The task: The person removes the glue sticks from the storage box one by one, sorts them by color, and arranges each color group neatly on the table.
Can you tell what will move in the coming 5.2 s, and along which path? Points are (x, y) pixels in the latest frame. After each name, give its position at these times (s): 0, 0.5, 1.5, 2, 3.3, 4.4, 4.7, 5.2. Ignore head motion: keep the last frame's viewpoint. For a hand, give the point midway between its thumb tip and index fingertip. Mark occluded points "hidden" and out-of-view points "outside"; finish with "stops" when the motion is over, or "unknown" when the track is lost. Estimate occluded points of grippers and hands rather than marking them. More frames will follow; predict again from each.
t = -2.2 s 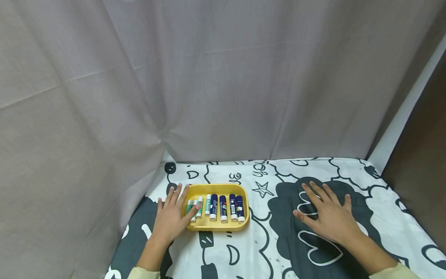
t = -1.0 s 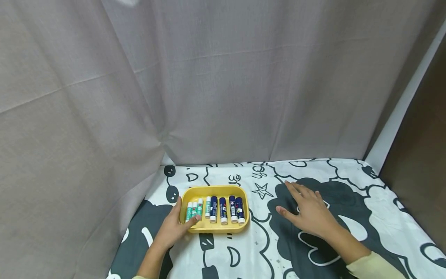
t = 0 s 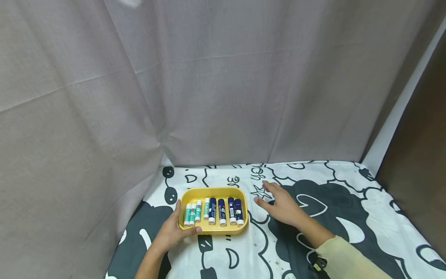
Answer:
dark blue glue stick: (222, 212) (222, 212) (222, 212) (222, 214) (214, 214) (219, 207) (223, 204) (238, 205)
right hand: (265, 189) (248, 191) (228, 200) (226, 202) (222, 211) (224, 204) (230, 201) (243, 200)

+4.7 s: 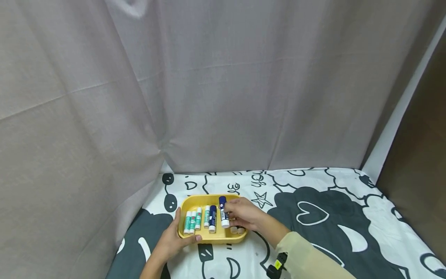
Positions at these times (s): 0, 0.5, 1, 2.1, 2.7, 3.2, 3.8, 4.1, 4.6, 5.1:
dark blue glue stick: (224, 212) (239, 212) (255, 216) (272, 227) stops
right hand: (230, 209) (244, 207) (260, 211) (278, 221) (279, 220) (281, 211) (273, 202) (263, 200) (248, 199) (234, 201)

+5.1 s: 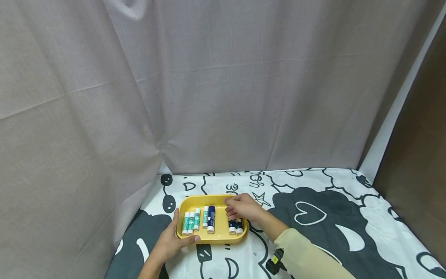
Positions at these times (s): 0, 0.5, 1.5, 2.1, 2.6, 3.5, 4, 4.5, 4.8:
dark blue glue stick: (211, 219) (211, 219) (207, 219) (206, 218) (203, 217) (211, 214) (215, 212) (223, 209) (229, 210)
right hand: (232, 202) (223, 209) (215, 212) (213, 215) (210, 215) (219, 210) (222, 208) (229, 206) (235, 207)

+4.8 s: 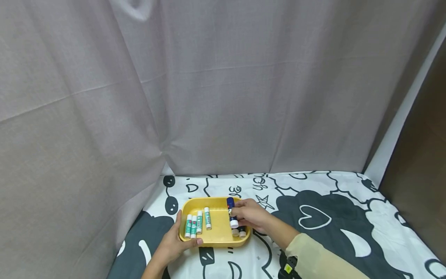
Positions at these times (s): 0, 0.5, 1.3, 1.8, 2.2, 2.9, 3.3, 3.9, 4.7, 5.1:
dark blue glue stick: (232, 213) (245, 214) (268, 227) (280, 232) (285, 233) (288, 236) (290, 238) (290, 240) (287, 236) (287, 236)
right hand: (238, 210) (248, 209) (271, 217) (284, 220) (289, 223) (291, 227) (293, 225) (293, 227) (293, 212) (284, 207)

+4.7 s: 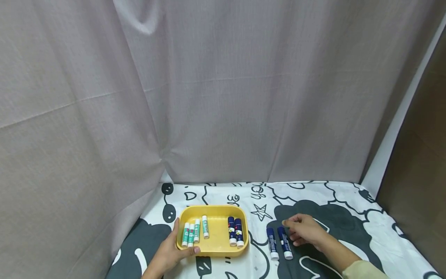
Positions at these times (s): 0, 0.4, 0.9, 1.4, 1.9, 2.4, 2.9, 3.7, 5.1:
dark blue glue stick with red logo: (232, 231) (232, 231) (232, 231) (232, 231) (232, 231) (232, 231) (232, 231) (231, 234) (214, 228)
right hand: (291, 222) (282, 217) (269, 214) (256, 212) (247, 210) (238, 215) (232, 222) (231, 221) (220, 231)

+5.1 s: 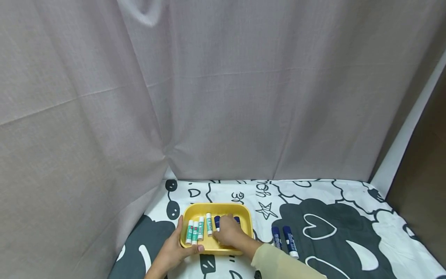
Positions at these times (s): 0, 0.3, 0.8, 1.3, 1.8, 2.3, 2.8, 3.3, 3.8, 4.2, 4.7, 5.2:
dark blue glue stick with red logo: (218, 226) (218, 225) (219, 226) (226, 221) (233, 219) (243, 217) (256, 218) (264, 218) (275, 221) (282, 227) (292, 232) (301, 239)
right hand: (224, 229) (225, 228) (224, 220) (231, 214) (238, 213) (248, 211) (260, 211) (268, 212) (277, 215) (285, 222) (294, 226) (304, 234)

